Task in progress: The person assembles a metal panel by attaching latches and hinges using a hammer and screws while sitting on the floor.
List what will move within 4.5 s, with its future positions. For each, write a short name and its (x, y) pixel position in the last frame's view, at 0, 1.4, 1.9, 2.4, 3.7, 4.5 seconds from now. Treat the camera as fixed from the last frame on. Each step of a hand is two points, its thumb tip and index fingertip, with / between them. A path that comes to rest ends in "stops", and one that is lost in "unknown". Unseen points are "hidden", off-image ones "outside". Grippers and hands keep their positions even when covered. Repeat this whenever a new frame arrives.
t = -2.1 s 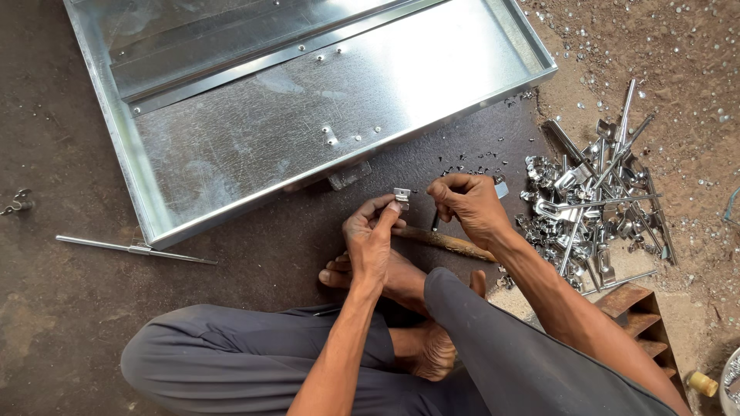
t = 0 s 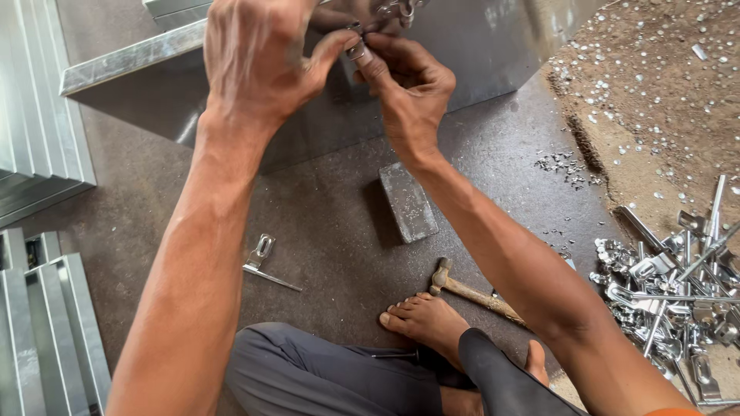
galvanized metal panel: (335, 75) (392, 126) (365, 151) (381, 153) (390, 162) (388, 154)
wooden-handled hammer: (474, 295) (474, 295) (474, 295) (482, 311) (437, 242) (490, 294)
left hand: (351, 42)/(329, 4) (362, 195)/(364, 192) (401, 258)/(396, 237) (396, 266)/(380, 246) (399, 259)/(383, 242) (392, 248)/(391, 231)
right hand: (362, 55)/(368, 36) (427, 192)/(429, 187) (469, 267)/(486, 256) (526, 342)/(528, 331) (475, 284)/(480, 299) (518, 330)/(526, 332)

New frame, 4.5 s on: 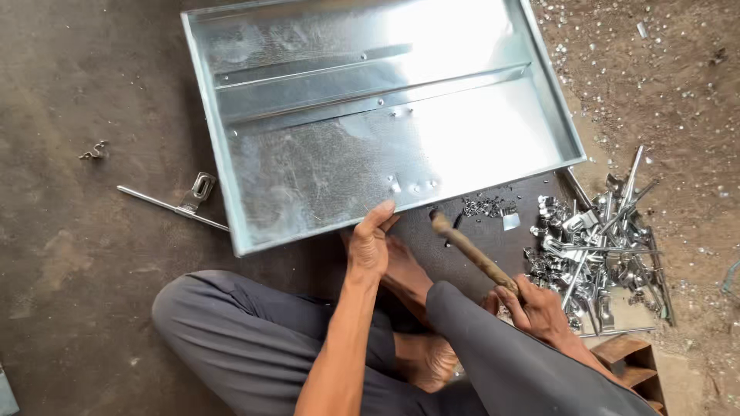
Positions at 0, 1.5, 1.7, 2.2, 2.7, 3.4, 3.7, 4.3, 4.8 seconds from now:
galvanized metal panel: (382, 110) (394, 107) (388, 98) (380, 109) (376, 111) (386, 91) (458, 49) (323, 111) (379, 140)
wooden-handled hammer: (474, 254) (461, 240) (465, 235) (440, 212) (438, 213) (464, 249) (465, 247) (465, 247) hidden
small metal latch staple: hidden hidden hidden hidden hidden hidden hidden (251, 2) (291, 170)
left hand: (388, 207)/(384, 191) (275, 167)/(233, 168) (280, 169)/(267, 188) (296, 189)/(262, 194) (295, 188)/(263, 192) (327, 220)/(294, 155) (310, 160)/(339, 123) (216, 280)/(226, 214) (265, 249)/(263, 247)
right hand: (497, 287)/(503, 289) (441, 243)/(446, 217) (479, 271)/(487, 253) (471, 256)/(469, 264) (391, 231)/(389, 224) (502, 271)/(515, 260) (464, 231)/(470, 205) (453, 200)/(445, 195) (495, 198)/(503, 205)

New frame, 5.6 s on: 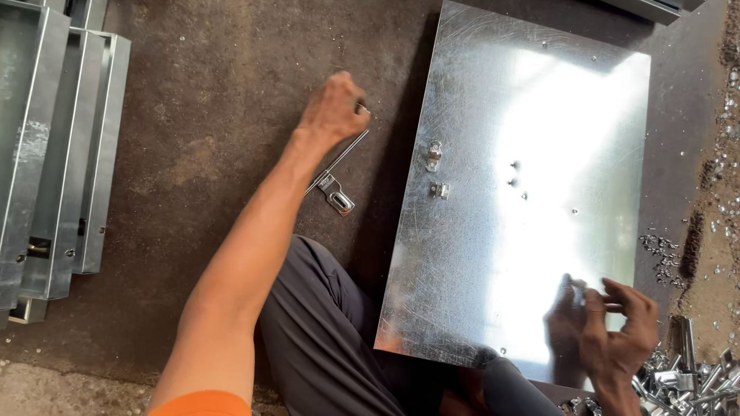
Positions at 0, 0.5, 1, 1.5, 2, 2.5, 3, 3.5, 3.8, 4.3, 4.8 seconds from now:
latch bolt rod with hasp: (327, 172) (329, 171) (335, 170) (376, 200) (450, 231) (453, 233) (487, 193) (451, 183) stops
small metal bolt guide bracket: (361, 107) (375, 120) (370, 114) (452, 158) (558, 242) (556, 242) (576, 221) (520, 192) (526, 182) (521, 183) (518, 187)
left hand: (358, 108)/(358, 106) (350, 145)/(345, 132) (361, 142)/(360, 128) (435, 173)/(447, 154) (542, 247)/(552, 232) (547, 245)/(550, 237) (575, 221)/(573, 222) (511, 186)/(510, 185) (523, 188)/(524, 177) (520, 191)/(519, 177) (513, 192)/(516, 183)
right hand: (594, 290)/(607, 287) (419, 157)/(413, 143) (380, 113)/(371, 110) (467, 176)/(467, 147) (639, 305)/(641, 299) (627, 329)/(624, 311) (651, 294)/(650, 295) (577, 194)/(574, 195) (537, 174)/(533, 172) (534, 174)/(533, 171) (526, 193)/(537, 183)

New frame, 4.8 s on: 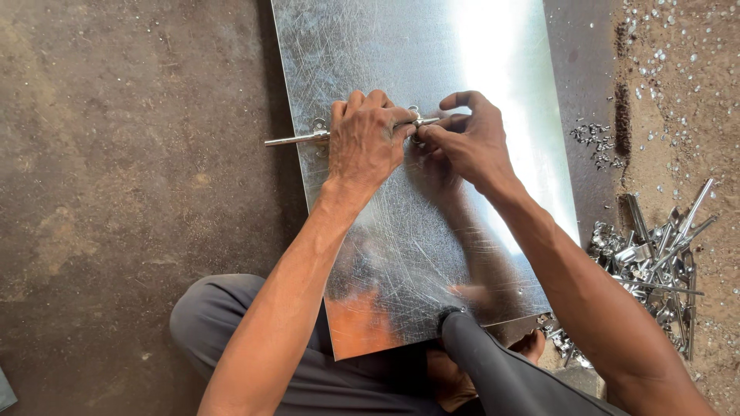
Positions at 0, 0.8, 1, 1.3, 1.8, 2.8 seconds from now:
galvanized metal panel: (428, 156) (428, 156) (430, 167) (515, 199) (637, 136) (434, 123)
latch bolt rod with hasp: (353, 132) (353, 140) (352, 131) (539, 97) (512, 164) (485, 229)
small metal latch staple: (333, 167) (333, 167) (333, 167) (492, 187) hidden hidden
small metal bolt guide bracket: (417, 122) (414, 136) (414, 127) (579, 114) hidden hidden
left hand: (413, 130)/(414, 119) (303, 173)/(272, 148) (328, 213)/(320, 159) (518, 366)/(498, 175) (583, 358)/(709, 373) (375, 146)/(410, 120)
right hand: (426, 129)/(439, 109) (423, 144)/(425, 117) (427, 137)/(418, 117) (585, 130)/(591, 82) (622, 199)/(584, 167) (507, 181)/(488, 166)

